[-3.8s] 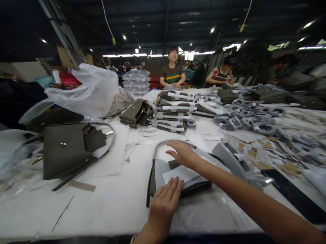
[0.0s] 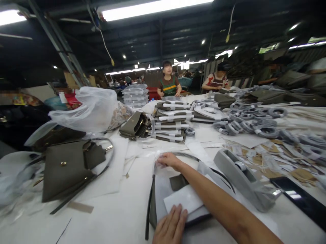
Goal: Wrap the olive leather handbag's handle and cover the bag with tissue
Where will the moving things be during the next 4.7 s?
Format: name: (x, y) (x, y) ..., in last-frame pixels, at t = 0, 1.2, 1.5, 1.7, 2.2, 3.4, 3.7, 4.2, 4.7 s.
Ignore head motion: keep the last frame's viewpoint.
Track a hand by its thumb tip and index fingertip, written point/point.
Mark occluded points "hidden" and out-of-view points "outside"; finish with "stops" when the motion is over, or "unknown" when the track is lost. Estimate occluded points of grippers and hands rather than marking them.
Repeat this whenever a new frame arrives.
white tissue strip: (162, 178) (177, 227) (176, 229) (177, 231) (173, 208) outside outside outside (185, 243)
right hand: (156, 159)/(157, 163) (188, 231)/(177, 234) outside (185, 240)/(178, 238) (169, 186)/(168, 189) outside outside outside/(186, 243) (184, 218)/(177, 203)

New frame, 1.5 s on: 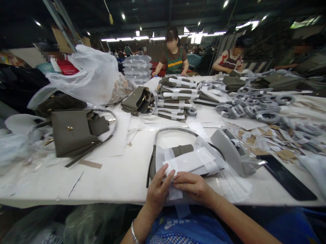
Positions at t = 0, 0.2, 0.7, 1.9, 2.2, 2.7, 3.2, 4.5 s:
white tissue strip: (173, 180) (173, 181) (171, 168) (178, 193) (178, 195) (178, 196) (178, 190) (188, 216)
right hand: (182, 190)/(173, 189) (180, 186)/(175, 184) (169, 153)/(168, 155) (183, 191)/(179, 192) (182, 193)/(179, 192) (182, 191)/(179, 189) (179, 175)/(175, 164) (200, 228)/(189, 223)

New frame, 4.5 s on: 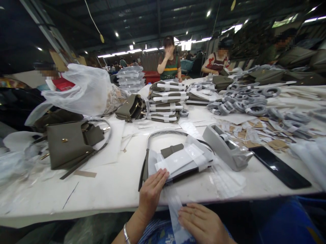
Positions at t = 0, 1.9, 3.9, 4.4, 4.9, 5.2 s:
olive leather handbag with tissue cover: (177, 164) hidden hidden hidden (173, 160) (170, 164)
white tissue strip: (177, 213) hidden hidden hidden (162, 165) (162, 167)
piece of clear tape: hidden hidden (259, 158) (251, 160) (224, 164) (164, 159)
right hand: (187, 224)/(178, 221) (163, 159)/(163, 154) (262, 155)/(257, 161) (254, 158)/(251, 164) (227, 165)/(225, 170) (167, 163)/(167, 165)

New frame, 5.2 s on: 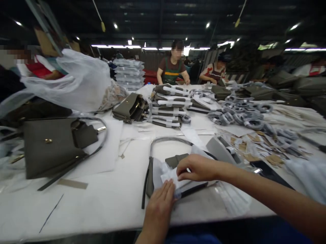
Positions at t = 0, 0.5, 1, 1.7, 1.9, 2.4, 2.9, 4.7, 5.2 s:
white tissue strip: (172, 182) (173, 181) (171, 179) (168, 179) (169, 177) (168, 174) (169, 176) hidden hidden
right hand: (181, 179)/(179, 181) (168, 176)/(169, 173) (168, 179)/(167, 171) (160, 157)/(163, 156) (164, 171)/(161, 163) (162, 159)/(161, 162) (157, 159)/(159, 158) (226, 142)/(220, 137) (198, 122)/(198, 121)

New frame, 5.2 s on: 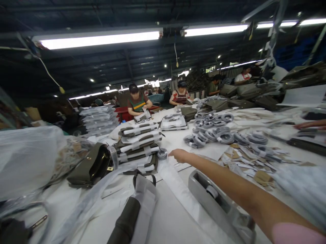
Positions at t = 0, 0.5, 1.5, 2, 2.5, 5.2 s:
olive leather handbag with tissue cover: hidden (120, 230) outside outside outside outside
coiled tissue-wrapped strap: (162, 154) (165, 150) outside (80, 236) (101, 223) (108, 230)
right hand: (171, 159)/(171, 156) (163, 157)/(166, 157) outside outside outside/(166, 234) (224, 169)/(220, 167)

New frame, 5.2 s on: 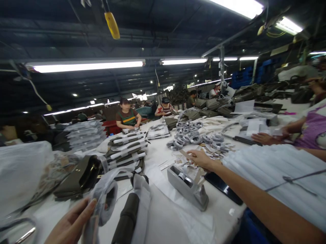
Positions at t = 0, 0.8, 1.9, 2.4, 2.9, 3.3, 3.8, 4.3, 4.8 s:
olive leather handbag with tissue cover: (131, 217) outside outside outside outside outside outside outside outside
coiled tissue-wrapped strap: (107, 202) (104, 199) (106, 200) (106, 199) (108, 201) (107, 202) (110, 197) stops
brown paper band: (185, 155) (133, 216) (129, 215) (125, 218) (121, 209) (105, 206) (99, 204) (100, 210) (104, 209)
left hand: (99, 199)/(101, 197) (100, 204)/(110, 202) (104, 206)/(107, 218) (104, 207)/(109, 210) (102, 205)/(106, 193) (100, 207)/(105, 201) (104, 209)/(105, 204) (97, 210)/(104, 200) (97, 229)/(102, 196)
right hand: (186, 157)/(185, 157) (100, 214)/(104, 210) (105, 212)/(106, 208) (101, 199)/(104, 207) (105, 196)/(107, 212) (109, 210)/(102, 209) (105, 207)/(104, 209) (98, 209)/(106, 209) (101, 213)/(98, 213)

